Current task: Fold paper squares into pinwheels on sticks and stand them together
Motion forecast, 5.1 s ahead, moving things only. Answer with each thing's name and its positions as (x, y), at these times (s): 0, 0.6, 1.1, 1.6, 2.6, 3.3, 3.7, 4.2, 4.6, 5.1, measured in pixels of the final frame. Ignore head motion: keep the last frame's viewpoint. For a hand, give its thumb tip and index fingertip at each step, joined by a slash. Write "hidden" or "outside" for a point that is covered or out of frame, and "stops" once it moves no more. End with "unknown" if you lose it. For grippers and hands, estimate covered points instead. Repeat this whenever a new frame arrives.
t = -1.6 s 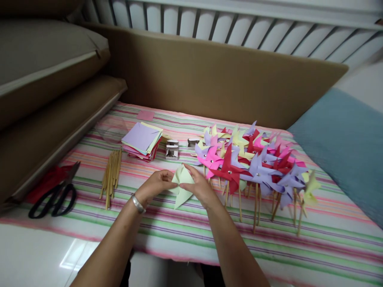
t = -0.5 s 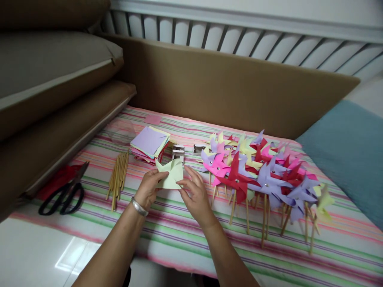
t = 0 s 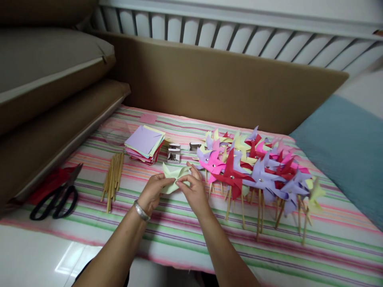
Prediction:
pale green paper pinwheel: (175, 177) (174, 179) (185, 192) (185, 188) (165, 174) (171, 177) (172, 181) (173, 181) (173, 181) (151, 161)
left hand: (177, 178)/(176, 178) (178, 181)/(177, 181) (185, 194)/(185, 194) (183, 182)/(182, 176) (165, 171)/(166, 170) (175, 179)/(175, 176) (178, 181)/(179, 178) (180, 183)/(180, 180) (181, 184)/(181, 179) (152, 160)/(151, 156)
right hand: (178, 182)/(177, 183) (180, 182)/(181, 178) (188, 193)/(180, 173) (186, 185)/(186, 168) (179, 185)/(173, 180) (179, 183)/(178, 184) (178, 183)/(180, 185) (179, 184)/(180, 186) (179, 185)/(181, 186) (187, 177)/(186, 175)

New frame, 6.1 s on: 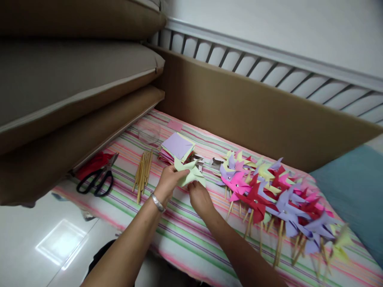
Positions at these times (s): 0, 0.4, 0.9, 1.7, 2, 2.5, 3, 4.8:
pale green paper pinwheel: (190, 172) (189, 171) (193, 174) (210, 184) (208, 186) (209, 185) (210, 187) (212, 205)
left hand: (192, 171)/(190, 168) (190, 169)/(189, 166) (196, 172)/(193, 170) (218, 187)/(216, 184) (216, 187)/(216, 183) (217, 187)/(215, 183) (218, 189)/(215, 184) (213, 207)/(215, 200)
right hand: (192, 190)/(187, 189) (192, 189)/(188, 189) (216, 188)/(213, 187) (218, 191)/(214, 190) stops

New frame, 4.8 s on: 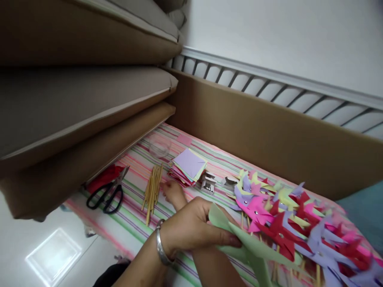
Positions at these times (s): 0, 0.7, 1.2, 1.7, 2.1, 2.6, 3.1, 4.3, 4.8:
pale green paper pinwheel: (245, 246) (228, 243) (182, 175) (242, 226) (270, 243) (266, 238) (263, 236) (258, 233) (258, 234)
wooden stick: hidden hidden (192, 219) (246, 221) (265, 228) (261, 223) (259, 223) (255, 220) (254, 220)
left hand: (250, 250)/(247, 238) (227, 245)/(227, 231) (185, 176)/(185, 168) (248, 226)/(243, 223) (265, 235)/(272, 235) (259, 228)/(267, 230) (254, 226)/(260, 227) (247, 221)/(255, 224) (247, 222)/(255, 224)

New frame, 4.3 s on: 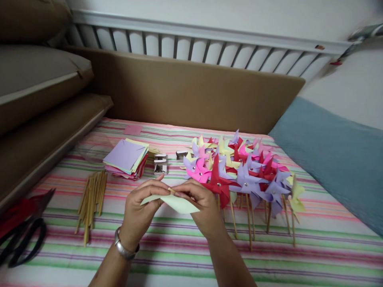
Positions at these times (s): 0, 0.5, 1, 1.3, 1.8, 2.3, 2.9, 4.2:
pale green paper pinwheel: (175, 203) (174, 204) (173, 204) (173, 203) (173, 204) (173, 203) (170, 202) (168, 204)
left hand: (167, 196)/(171, 196) (168, 197)/(171, 196) (167, 197)/(170, 197) (167, 196)/(169, 196) (168, 196)/(170, 196) (167, 196)/(169, 195) (166, 196)/(166, 197) (163, 197)/(163, 200)

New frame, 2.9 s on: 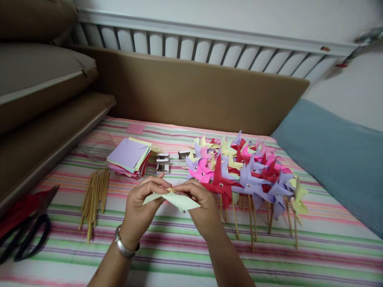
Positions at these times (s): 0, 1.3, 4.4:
pale green paper pinwheel: (175, 201) (173, 203) (303, 196)
wooden stick: (173, 191) (172, 193) (294, 226)
left hand: (169, 195)/(170, 196) (166, 196)/(167, 198) (143, 232)/(141, 224)
right hand: (178, 192)/(171, 190) (176, 195)/(170, 194) (327, 240)/(310, 237)

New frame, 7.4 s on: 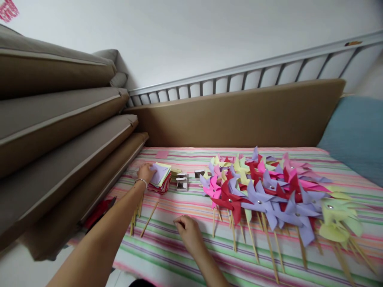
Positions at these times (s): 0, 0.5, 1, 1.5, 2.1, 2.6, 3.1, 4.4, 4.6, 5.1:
lavender paper square: (158, 174) (166, 176) (178, 180) (190, 192) (175, 197) (171, 195) (174, 193) (180, 198) (181, 198) (179, 201)
right hand: (178, 222)/(173, 224) (177, 222)/(173, 225) (197, 197)/(185, 200) (198, 191)/(199, 188) (191, 199)/(192, 190) (184, 209)/(178, 202) (182, 205)/(182, 205) (184, 204)/(184, 205) (185, 203)/(186, 205) (185, 205)/(188, 201)

